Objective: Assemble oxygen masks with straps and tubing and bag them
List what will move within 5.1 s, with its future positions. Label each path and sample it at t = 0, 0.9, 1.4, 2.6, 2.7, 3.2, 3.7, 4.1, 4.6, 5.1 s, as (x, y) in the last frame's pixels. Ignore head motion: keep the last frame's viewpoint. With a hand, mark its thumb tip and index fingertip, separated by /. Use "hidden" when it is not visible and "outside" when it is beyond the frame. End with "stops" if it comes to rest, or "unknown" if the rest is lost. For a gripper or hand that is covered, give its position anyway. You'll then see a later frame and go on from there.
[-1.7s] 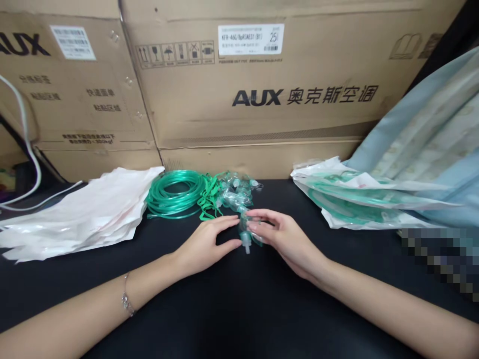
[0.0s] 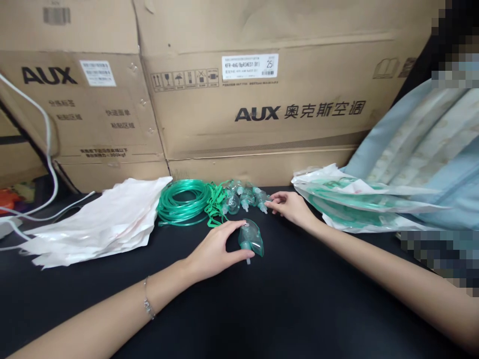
green elastic strap: hidden hidden hidden hidden hidden hidden hidden hidden (228, 156) (278, 247)
left hand: (252, 253)/(250, 223) (235, 264)/(242, 227) (240, 262)/(242, 230) unknown
right hand: (264, 204)/(267, 203) (268, 249)/(251, 228) (264, 251)/(251, 227) unknown

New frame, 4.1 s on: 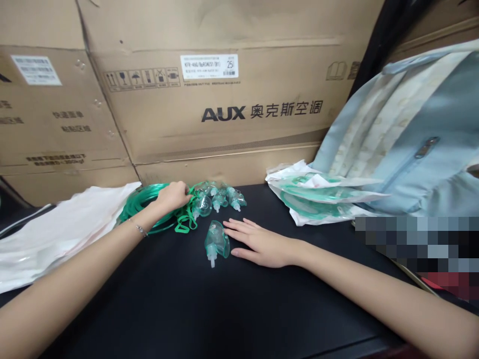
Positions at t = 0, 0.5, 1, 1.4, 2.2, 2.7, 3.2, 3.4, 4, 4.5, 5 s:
clear green oxygen mask: (217, 241) (217, 241) (217, 241) (217, 241) (218, 238) (213, 230) stops
green elastic strap: hidden (186, 157) (238, 246) (231, 241) (247, 271) (242, 300) (240, 298) (239, 302) (236, 331) (222, 334) (221, 330)
left hand: (194, 195)/(188, 200) (191, 145)/(185, 155) (252, 238)/(241, 242) (197, 268)/(185, 278) (223, 233)/(210, 219) (214, 239)/(208, 207) (211, 234)/(207, 206) (212, 235)/(207, 207) stops

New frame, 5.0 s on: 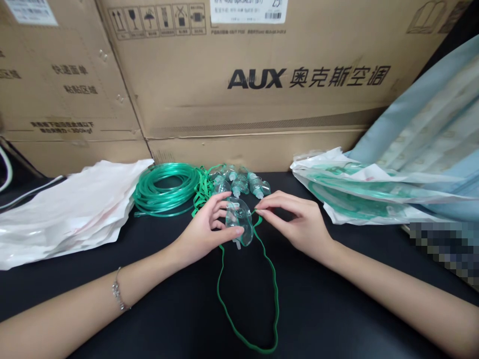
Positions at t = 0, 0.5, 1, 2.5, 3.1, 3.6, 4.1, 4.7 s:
clear green oxygen mask: (239, 221) (238, 223) (238, 222) (245, 213) (251, 215) (249, 213) (250, 212) (253, 213)
green elastic strap: (262, 350) (259, 350) (249, 357) (242, 326) (236, 322) (254, 321) (257, 320) (256, 314)
left hand: (244, 230)/(233, 195) (243, 231)/(233, 198) (242, 230)/(234, 197) (244, 227)/(237, 184) (215, 232)/(216, 236) (234, 218)/(229, 220) (235, 223)/(225, 227) (233, 226)/(223, 236)
right hand: (260, 211)/(256, 213) (255, 219)/(247, 221) (249, 221)/(247, 215) (258, 223)/(242, 190) (257, 219)/(246, 193) (252, 224)/(245, 194) (251, 227)/(247, 196) (250, 230)/(252, 201)

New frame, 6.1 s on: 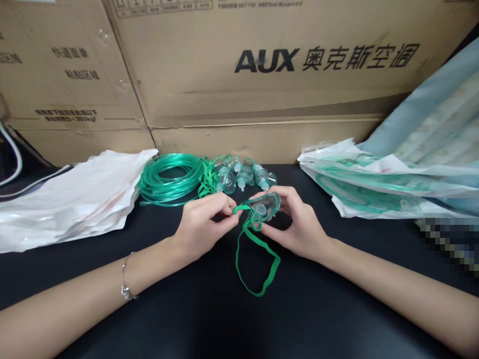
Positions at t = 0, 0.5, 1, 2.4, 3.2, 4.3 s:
green elastic strap: (257, 294) (255, 301) (252, 323) (264, 314) (283, 345) (239, 315)
left hand: (239, 212)/(227, 224) (243, 216)/(236, 214) (238, 218)/(246, 217) (229, 206)/(226, 208) (245, 217)/(249, 219) (234, 195)/(243, 203)
right hand: (254, 224)/(264, 197) (255, 227)/(260, 200) (256, 227)/(257, 199) (267, 219)/(258, 193) (267, 227)/(255, 199) (262, 217)/(256, 181)

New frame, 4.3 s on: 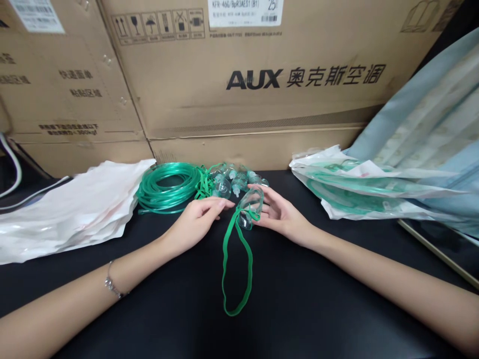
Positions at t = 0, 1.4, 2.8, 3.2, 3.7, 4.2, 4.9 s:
clear green oxygen mask: (251, 206) (245, 214) stops
green elastic strap: (232, 313) (261, 300) (178, 276) stops
left hand: (227, 201)/(237, 208) (234, 209)/(235, 212) (215, 245)/(230, 217) (214, 246)/(231, 217) (215, 246)/(231, 216) (196, 207)/(205, 203) (187, 168)/(183, 166)
right hand: (254, 221)/(248, 187) (251, 209)/(242, 191) (275, 246)/(255, 220) unknown

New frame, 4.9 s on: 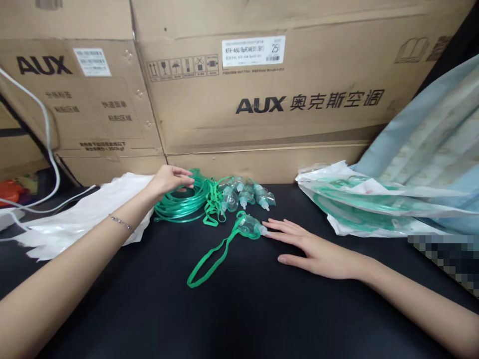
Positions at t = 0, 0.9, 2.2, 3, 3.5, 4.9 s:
clear green oxygen mask: (250, 227) (250, 227) (250, 227) (252, 228) (236, 212) (239, 229)
green elastic strap: (191, 284) (191, 284) (191, 284) (191, 284) (215, 315) (200, 323)
green oxygen tubing: (183, 185) (200, 132) (297, 301) (309, 308) (304, 309) (302, 312)
left hand: (199, 182)/(195, 179) (199, 149)/(197, 136) (195, 181)/(194, 182) (255, 239)/(259, 213) (247, 226)/(240, 205) (244, 230)/(248, 221)
right hand: (280, 260)/(261, 234) (284, 226)/(269, 212) (283, 242)/(273, 242) (282, 195)/(280, 206) (266, 209)/(260, 207) (255, 234)/(259, 247)

